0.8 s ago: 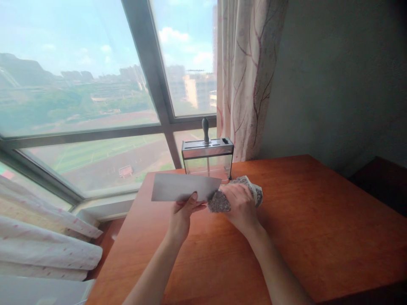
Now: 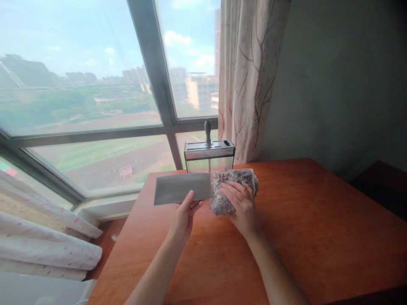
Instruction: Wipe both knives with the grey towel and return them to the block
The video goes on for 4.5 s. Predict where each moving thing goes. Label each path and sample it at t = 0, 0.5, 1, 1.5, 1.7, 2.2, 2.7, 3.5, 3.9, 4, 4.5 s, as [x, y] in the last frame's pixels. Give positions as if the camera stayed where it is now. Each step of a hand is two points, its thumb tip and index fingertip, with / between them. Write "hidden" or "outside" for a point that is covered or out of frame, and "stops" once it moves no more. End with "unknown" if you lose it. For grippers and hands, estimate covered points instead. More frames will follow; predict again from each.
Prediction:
fluffy grey towel: [231, 190] [230, 190] [235, 188] [244, 187] [240, 186] [242, 188] [238, 200] [238, 199] [228, 203] stops
left hand: [195, 192]/[194, 189] [194, 192]/[194, 189] [200, 197]/[199, 193] [201, 196]/[200, 190] [203, 197]/[202, 191] [199, 195]/[198, 191] [200, 195]/[196, 186] [199, 195]/[196, 191] stops
right hand: [229, 199]/[219, 190] [232, 196]/[229, 185] [226, 195]/[245, 176] [240, 189]/[254, 180] [229, 192]/[251, 178] [237, 188]/[251, 179] [254, 190]/[240, 185] [257, 187]/[244, 181] [241, 190]/[234, 189] [239, 193]/[235, 190] [238, 188]/[231, 187]

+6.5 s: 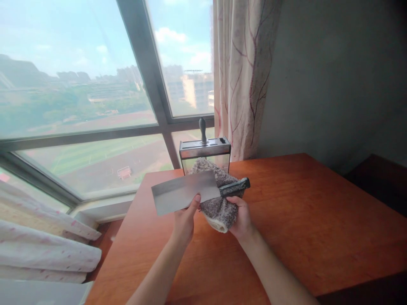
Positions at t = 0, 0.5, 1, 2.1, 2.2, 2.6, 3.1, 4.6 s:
steel cleaver with black handle: [198, 188] [196, 185] [201, 187] [206, 191] [204, 190] [194, 185] [194, 186] [191, 191]
fluffy grey towel: [221, 201] [230, 187] [225, 198] [231, 189] [228, 192] [223, 197] [244, 179] [231, 193]
left hand: [198, 198]/[195, 196] [195, 194]/[195, 197] [198, 197]/[196, 203] [202, 199]/[199, 217] [200, 197]/[200, 209] [191, 193]/[193, 192] [192, 192]/[193, 190] [201, 196]/[203, 196]
right hand: [227, 198]/[220, 191] [240, 191]/[237, 183] [233, 195]/[232, 190] [237, 189]/[232, 185] [233, 192]/[228, 187] [230, 194]/[226, 191] [240, 191]/[246, 181] [228, 197]/[229, 188]

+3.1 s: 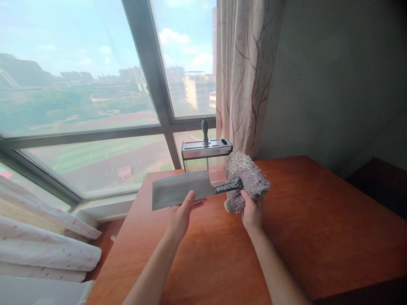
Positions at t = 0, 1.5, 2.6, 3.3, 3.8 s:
fluffy grey towel: [245, 180] [232, 194] [242, 187] [233, 207] [224, 202]
left hand: [194, 192]/[195, 190] [202, 197]/[204, 197] [197, 196]/[202, 203] [198, 198]/[200, 203] [188, 192]/[190, 190]
right hand: [241, 192]/[247, 183] [229, 198]/[230, 189] [244, 189]/[248, 181] [237, 210]/[222, 193] [220, 216]/[215, 192]

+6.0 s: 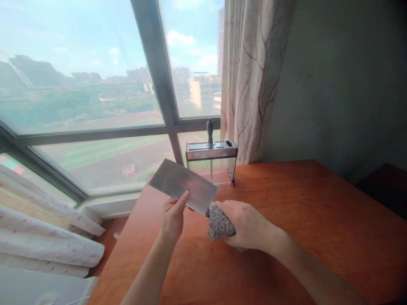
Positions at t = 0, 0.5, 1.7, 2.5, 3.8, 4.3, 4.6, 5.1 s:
steel cleaver with black handle: [193, 191] [190, 192] [193, 191] [200, 202] [187, 188] [189, 186] [197, 188] [189, 186]
fluffy grey towel: [223, 224] [231, 241] [222, 221] [235, 267] [229, 222] [226, 210] [225, 213] [223, 217]
left hand: [190, 193]/[192, 200] [185, 191]/[188, 191] [189, 194]/[192, 194] [194, 198]/[199, 197] [181, 188]/[180, 183] [184, 190]/[189, 190] [189, 192]/[196, 192] [184, 190]/[188, 190]
right hand: [220, 234]/[216, 217] [231, 255]/[221, 235] [212, 231]/[212, 208] [232, 255]/[214, 249] [229, 215]/[232, 197] [253, 192]/[228, 186] unknown

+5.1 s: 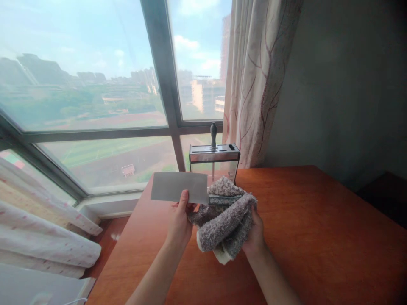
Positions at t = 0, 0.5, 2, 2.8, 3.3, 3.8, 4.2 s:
steel cleaver with black handle: [193, 188] [192, 190] [205, 194] [209, 196] [206, 194] stops
fluffy grey towel: [225, 220] [236, 220] [226, 212] [224, 217] [228, 212] [237, 203] [243, 199]
left hand: [188, 191]/[191, 192] [187, 191]/[189, 187] [209, 204]/[211, 202] [213, 205]/[213, 199] [210, 203]/[210, 199] [208, 203]/[208, 200] [208, 202]/[207, 206]
right hand: [250, 201]/[231, 198] [236, 219]/[232, 200] [238, 201]/[226, 192] [230, 203]/[228, 199] [238, 199]/[232, 195] [251, 195]/[245, 190] [259, 194]/[252, 188]

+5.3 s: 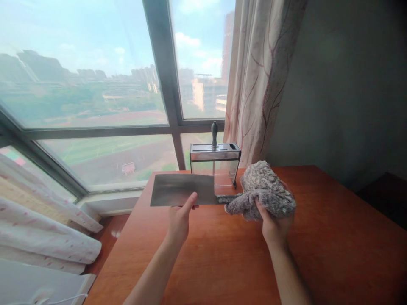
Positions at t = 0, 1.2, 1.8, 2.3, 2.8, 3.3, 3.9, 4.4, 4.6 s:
steel cleaver with black handle: [196, 190] [195, 188] [197, 179] [190, 173] [226, 183] [232, 183] [239, 184] [238, 180] [238, 179]
fluffy grey towel: hidden [223, 213] [221, 211] [233, 207] [241, 209] [236, 209] [255, 200] [246, 196] [238, 202]
left hand: [196, 196]/[194, 199] [193, 193]/[194, 200] [213, 204]/[214, 196] [197, 194]/[201, 194] [210, 207]/[213, 202] unknown

